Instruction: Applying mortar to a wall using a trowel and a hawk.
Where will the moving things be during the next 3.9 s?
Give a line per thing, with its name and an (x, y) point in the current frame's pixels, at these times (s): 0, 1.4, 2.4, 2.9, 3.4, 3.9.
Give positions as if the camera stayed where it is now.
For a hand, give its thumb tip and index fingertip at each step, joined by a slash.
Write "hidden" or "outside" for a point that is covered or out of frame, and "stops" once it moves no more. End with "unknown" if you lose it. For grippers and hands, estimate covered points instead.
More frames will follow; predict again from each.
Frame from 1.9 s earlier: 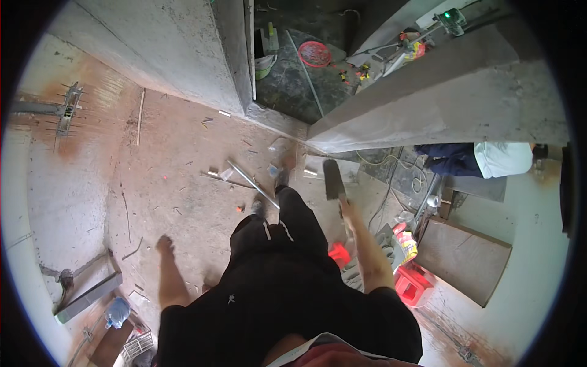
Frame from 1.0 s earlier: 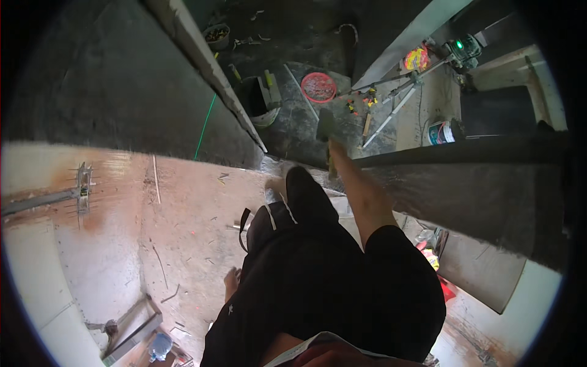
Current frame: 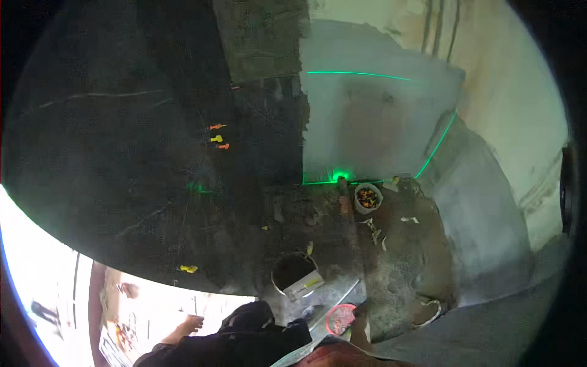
narrow trowel with yellow-green handle: hidden (370, 257) (305, 269) (298, 277) (300, 274) (306, 263)
flat rectangular steel hawk: (305, 286) (300, 291) (267, 341) (264, 338) (266, 312) (290, 290)
left hand: (203, 318)/(204, 321) (303, 289)/(309, 294) (278, 349)/(277, 350) (276, 347)/(274, 348) (264, 320)/(268, 323) (286, 288)/(296, 285)
right hand: (358, 318)/(357, 315) (377, 251)/(382, 261) (299, 281)/(302, 280) (300, 280)/(300, 279) (305, 273)/(307, 270) (319, 259)/(323, 253)

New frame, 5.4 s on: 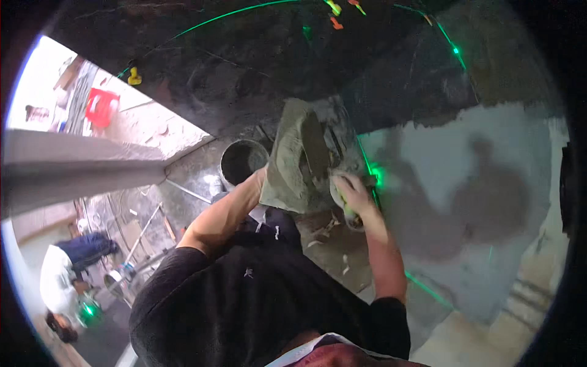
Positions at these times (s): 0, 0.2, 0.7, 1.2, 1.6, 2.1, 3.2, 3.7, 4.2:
narrow trowel with yellow-green handle: (327, 172) (358, 181) (371, 201) (385, 223) (415, 201) (381, 239) (450, 200) (453, 151) (503, 75)
flat rectangular steel hawk: (290, 158) (312, 161) (315, 146) (380, 137) (396, 132) (365, 160) (410, 139) (432, 115) (398, 100)
left hand: (292, 156)/(309, 157) (312, 154)/(324, 152) (323, 138)/(333, 130) (379, 139)/(387, 140) (388, 134)/(396, 134) (366, 157)/(376, 160) (414, 149)/(417, 143) (436, 108)/(437, 100) (397, 97)/(406, 101)
right hand: (339, 180)/(338, 190) (356, 201)/(356, 208) (374, 242)/(386, 238) (397, 239)/(400, 234) (411, 251)/(417, 244) (370, 223)/(381, 221) (442, 206)/(441, 208) (452, 161)/(455, 157) (497, 82)/(499, 92)

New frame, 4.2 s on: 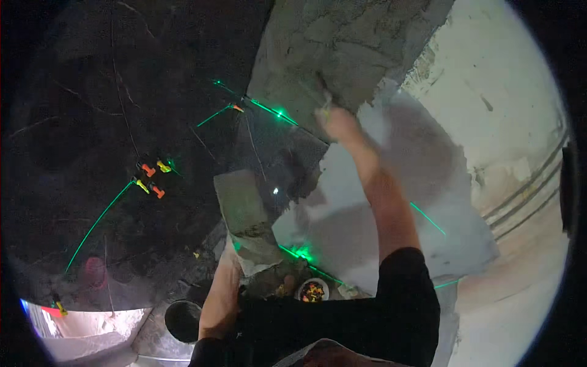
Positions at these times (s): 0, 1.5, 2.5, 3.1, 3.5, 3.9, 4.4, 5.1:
narrow trowel with yellow-green handle: (326, 99) (399, 43) (368, 152) (294, 213) (311, 205) (314, 190) (352, 88) outside
flat rectangular steel hawk: (246, 220) (243, 216) (264, 228) (256, 209) (241, 183) (249, 128) (286, 106) outside
left hand: (243, 219)/(254, 213) (241, 218)/(251, 212) (269, 176)/(279, 173) (241, 222)/(248, 219) (244, 200)/(254, 198) (245, 125)/(257, 125) (287, 82)/(286, 86) outside
right hand: (323, 113)/(333, 117) (392, 39)/(383, 50) (359, 170)/(360, 175) (305, 213)/(305, 225) (322, 216)/(323, 224) (321, 207)/(331, 197) (354, 104)/(368, 106) outside/(447, 2)

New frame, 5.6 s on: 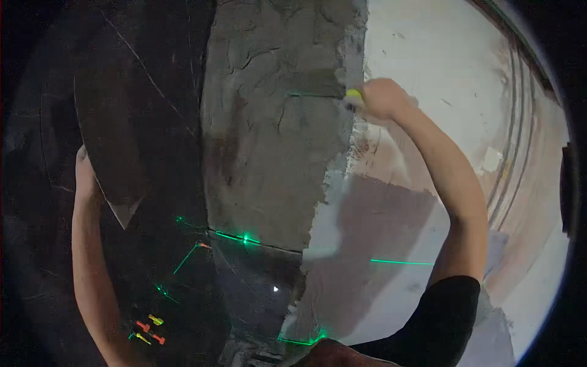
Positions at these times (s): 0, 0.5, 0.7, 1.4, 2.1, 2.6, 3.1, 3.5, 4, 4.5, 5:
narrow trowel with yellow-green handle: (339, 95) (318, 28) (281, 43) (355, 66) (351, 163) (328, 224) (302, 326) (317, 298) (291, 302) (231, 238) outside
flat rectangular steel hawk: (110, 139) (118, 141) (119, 142) (117, 144) (191, 278) (258, 320) (266, 327) (227, 315) (184, 291) (186, 279) (112, 164)
left hand: (97, 141)/(106, 142) (103, 141)/(114, 143) (105, 140)/(116, 145) (103, 141)/(113, 150) (184, 281)/(191, 273) (252, 356)/(261, 347) (274, 323)/(269, 313) (236, 306)/(228, 292) (186, 290)/(180, 282) (174, 271)/(178, 276) (93, 161)/(92, 174)
right hand: (356, 99)/(369, 95) (322, 13)/(313, 24) (274, 30)/(276, 39) (362, 57)/(371, 79) (343, 162)/(345, 174) (338, 232)/(332, 247) (317, 323)/(323, 331) (333, 313)/(330, 309) (311, 308)/(306, 297) (261, 262)/(262, 244) (243, 6)/(246, 19)

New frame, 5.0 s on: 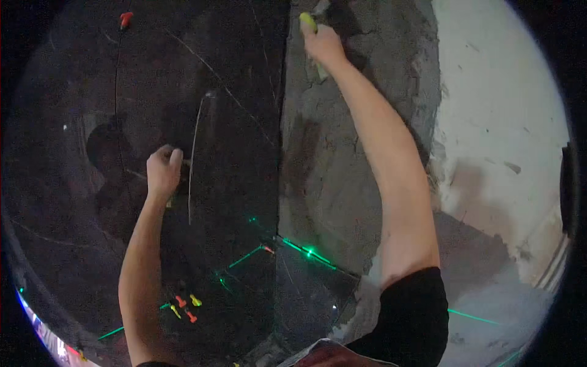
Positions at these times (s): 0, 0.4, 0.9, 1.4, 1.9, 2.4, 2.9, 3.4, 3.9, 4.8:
narrow trowel with yellow-green handle: (314, 17) (304, 63) (299, 43) (357, 27) outside (374, 154) (267, 294) (313, 325) (314, 327) (325, 13)
flat rectangular steel hawk: (194, 158) (194, 163) (203, 159) (202, 165) (189, 170) (209, 219) (256, 284) (245, 294) (217, 275) (200, 171)
left hand: (177, 153)/(176, 163) (175, 158)/(175, 168) (178, 156)/(178, 166) (179, 160)/(178, 170) (171, 160)/(173, 170) (201, 219)/(207, 213) (257, 293)/(258, 287) (242, 294)/(252, 285) (214, 276)/(220, 272) (185, 164)/(187, 175)
right hand: (306, 29)/(313, 40) (296, 61)/(297, 77) (287, 33)/(290, 49) (348, 43)/(363, 53) (369, 2)/(378, 16) (369, 173)/(359, 187) (289, 294)/(287, 311) (326, 331)/(332, 343) (328, 347)/(331, 331) (319, 22)/(325, 34)

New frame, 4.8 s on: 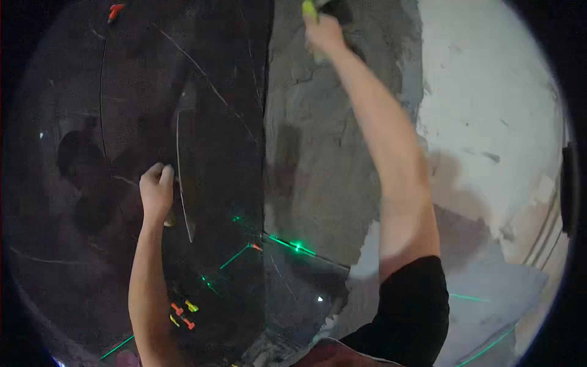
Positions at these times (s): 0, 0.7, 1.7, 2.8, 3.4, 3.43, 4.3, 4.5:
narrow trowel with yellow-green handle: (314, 9) (309, 229) outside hidden hidden hidden outside outside
flat rectangular steel hawk: (184, 174) (214, 202) hidden outside outside outside outside outside
left hand: (168, 168)/(170, 180) (195, 212)/(199, 215) unknown
right hand: (307, 18)/(312, 30) (301, 257)/(304, 256) outside outside outside outside outside outside

